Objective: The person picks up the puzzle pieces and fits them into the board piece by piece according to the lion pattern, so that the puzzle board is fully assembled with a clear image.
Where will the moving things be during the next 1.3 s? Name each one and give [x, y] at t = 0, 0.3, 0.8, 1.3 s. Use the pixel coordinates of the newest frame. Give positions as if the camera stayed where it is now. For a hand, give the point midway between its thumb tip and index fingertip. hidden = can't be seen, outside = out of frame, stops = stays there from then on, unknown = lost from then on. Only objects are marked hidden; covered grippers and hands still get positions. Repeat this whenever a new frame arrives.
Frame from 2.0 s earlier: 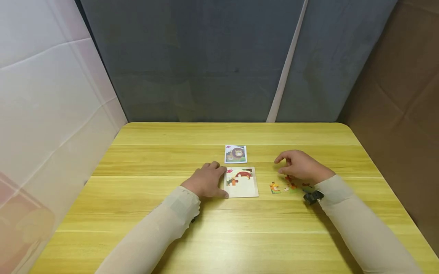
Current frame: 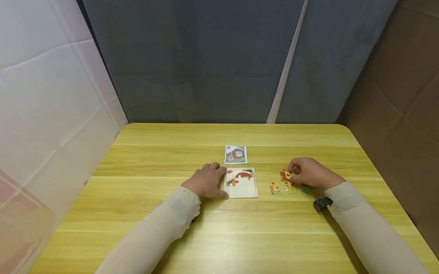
red-brown lion face puzzle piece: [285, 176] [279, 176] [265, 176] hidden
right hand: [279, 176] [273, 175] [259, 176] unknown

